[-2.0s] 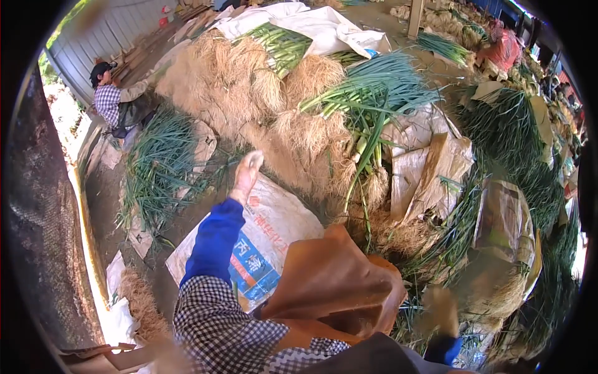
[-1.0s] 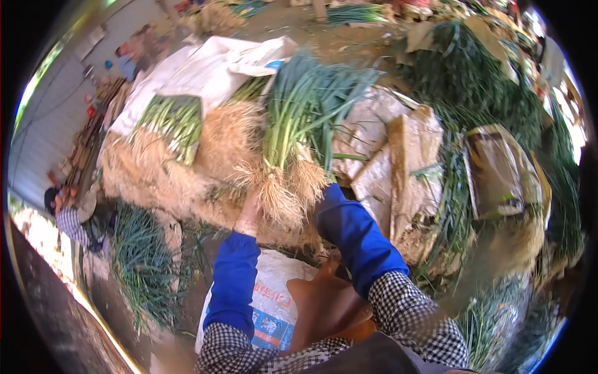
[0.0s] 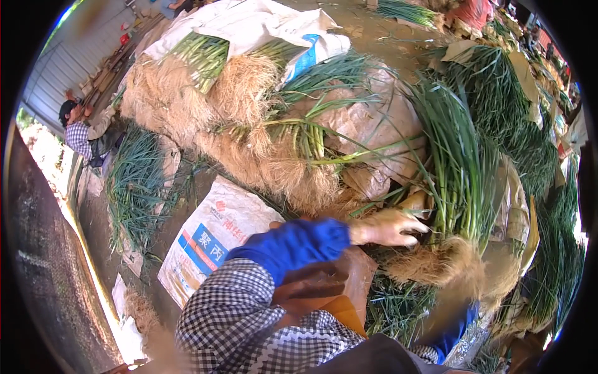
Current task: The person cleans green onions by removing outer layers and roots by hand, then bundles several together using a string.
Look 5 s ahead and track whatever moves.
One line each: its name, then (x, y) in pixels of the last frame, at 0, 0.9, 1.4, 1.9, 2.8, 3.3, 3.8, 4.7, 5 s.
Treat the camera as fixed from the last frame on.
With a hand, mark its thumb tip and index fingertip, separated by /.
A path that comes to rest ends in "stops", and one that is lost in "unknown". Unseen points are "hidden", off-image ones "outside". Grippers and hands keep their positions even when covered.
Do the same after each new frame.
large bundle of green onions with roots: (458, 192) (452, 267) stops
large bundle of green onions with roots: (193, 75) (196, 72) (216, 61) (364, 124) (427, 182) stops
white and tan folded sack: (271, 24) (265, 24) (287, 41) (440, 109) (504, 195) stops
small bunch of green onions: hidden hidden hidden hidden hidden (446, 309) (395, 265) (369, 253) (371, 257)
left hand: (414, 242)/(426, 227) (176, 72)/(161, 75) (206, 83)/(186, 80) (364, 184)/(354, 172) (376, 272)/(384, 260) (394, 278)/(404, 258) (376, 286)/(385, 291) (345, 277)/(352, 283) (349, 272)/(350, 280)
right hand: (485, 273)/(490, 270) (236, 51)/(252, 26) (291, 63)/(282, 58) (454, 156)/(454, 148) (433, 217)/(437, 213) (430, 303)/(426, 298) (397, 280)/(404, 278) (375, 251)/(372, 250) (384, 260)/(373, 257)

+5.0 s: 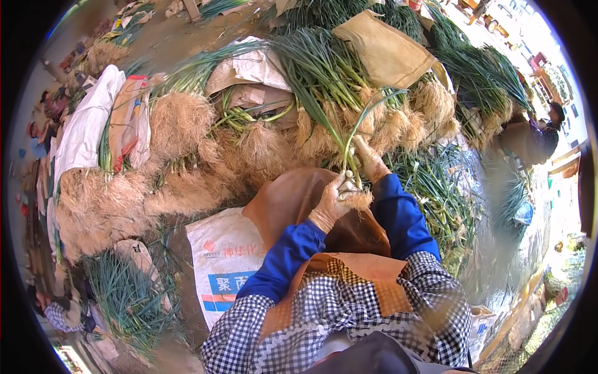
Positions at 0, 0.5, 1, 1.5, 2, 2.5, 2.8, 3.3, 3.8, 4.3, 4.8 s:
small bunch of green onions: (346, 150) (339, 148) (351, 153) (341, 148) (324, 149) (328, 153) (323, 144) (313, 147) (331, 151) (330, 147) (324, 152)
left hand: (343, 172)/(349, 174) (345, 171)/(352, 172) (346, 172)/(358, 175) (341, 167)/(347, 170) (354, 184)/(349, 186) (350, 187)/(348, 184) (327, 176)/(332, 176) (352, 165)/(353, 166) (357, 179)/(354, 175) (349, 176)/(353, 174) (351, 179)/(356, 180)
right hand: (355, 144)/(347, 151) (347, 140)/(337, 139) (356, 170)/(364, 175) (393, 178)/(396, 178) (335, 160)/(339, 163) (402, 171)/(403, 166) (337, 162)/(341, 168) (364, 148)/(363, 150) (348, 147)/(357, 154) (384, 158)/(391, 162) (339, 150)/(344, 158)

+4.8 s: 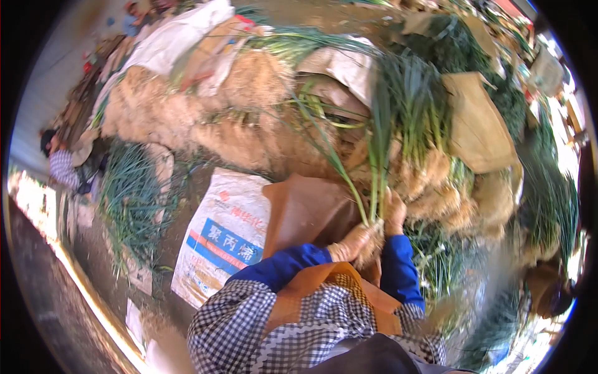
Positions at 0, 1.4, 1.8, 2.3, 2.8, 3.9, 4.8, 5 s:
left hand: (378, 223)/(382, 226) (371, 216)/(377, 208) (367, 226)/(375, 213) (367, 216)/(376, 208) (371, 204)/(377, 211) (393, 220)/(397, 219) (392, 232)/(398, 225) (388, 228)/(393, 222)
right hand: (386, 189)/(387, 200) (418, 270)/(422, 270) (371, 186)/(372, 180) (423, 262)/(428, 261) (390, 272)/(397, 272) (411, 202)/(405, 203) (452, 274)/(455, 274) (401, 232)/(405, 223)

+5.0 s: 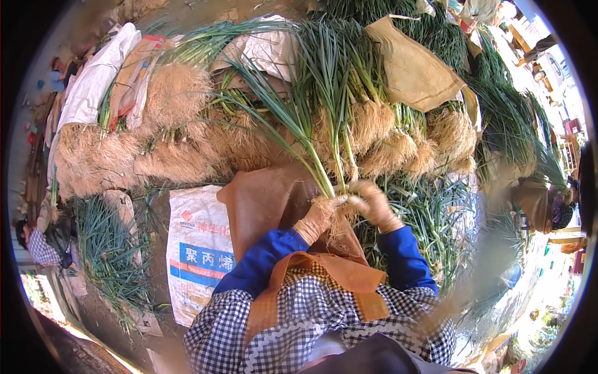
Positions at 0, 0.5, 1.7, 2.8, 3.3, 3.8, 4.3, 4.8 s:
small bunch of green onions: (320, 157) (280, 143) (282, 147) (295, 157) (299, 157) (300, 162) (269, 147) (283, 140)
left hand: (342, 196)/(346, 188) (321, 176)/(319, 171) (296, 174)/(303, 172) (332, 198)/(330, 196) (331, 204)/(334, 199) (328, 199)/(333, 188) (305, 174)/(309, 172) (323, 176)/(325, 169)
right hand: (356, 195)/(359, 185) (344, 135)/(351, 138) (362, 195)/(367, 192) (353, 188)/(359, 196) (328, 151)/(322, 162) (400, 197)/(404, 195) (366, 218)/(372, 217) (372, 97)/(378, 99)

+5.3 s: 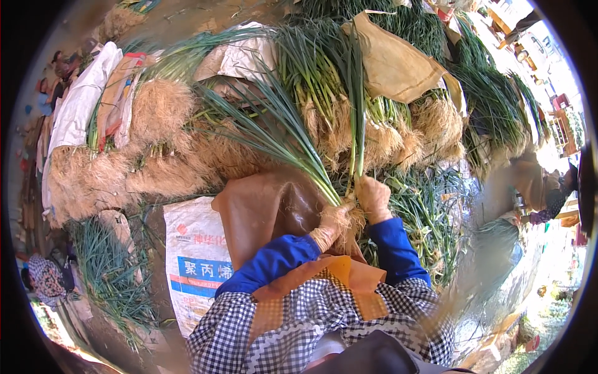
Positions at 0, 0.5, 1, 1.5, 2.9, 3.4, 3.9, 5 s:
small bunch of green onions: (308, 164) (296, 166) (303, 161) (296, 160) (287, 156) (280, 159) (278, 159) (303, 170)
left hand: (350, 206)/(350, 206) (331, 199)/(340, 197) (325, 191)/(328, 190) (311, 191)/(321, 193) (312, 193)/(317, 187) (311, 209)/(316, 202) (311, 193)/(315, 185) (337, 200)/(338, 199)
right hand: (349, 181)/(359, 188) (378, 169)/(373, 177) (339, 174)/(336, 180) (334, 155)/(324, 162) (316, 169)/(311, 170) (300, 182)/(303, 175) (369, 142)/(360, 145) (340, 151)/(349, 159)

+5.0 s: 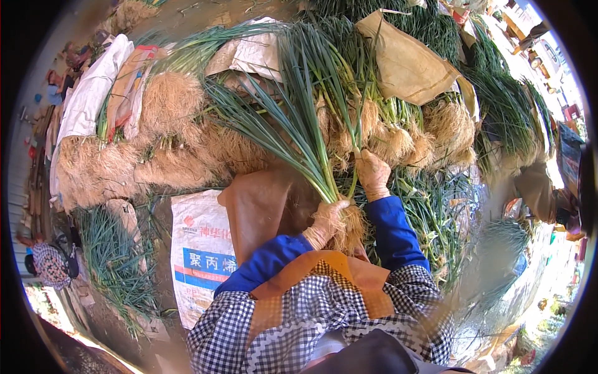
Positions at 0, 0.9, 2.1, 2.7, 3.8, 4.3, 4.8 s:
small bunch of green onions: (316, 168) (252, 134) (306, 164) (301, 166) (311, 164) stops
left hand: (348, 201)/(348, 199) (277, 168)/(277, 152) (334, 192)/(343, 190) (326, 190)/(335, 188) (335, 190)/(340, 185) (337, 194)/(344, 192) (341, 194)/(342, 191)
right hand: (354, 152)/(362, 161) (354, 96)/(366, 97) (402, 192)/(408, 192) (366, 185)/(362, 195) (380, 193)/(382, 193) (339, 160)/(341, 163) (338, 169)/(346, 174)

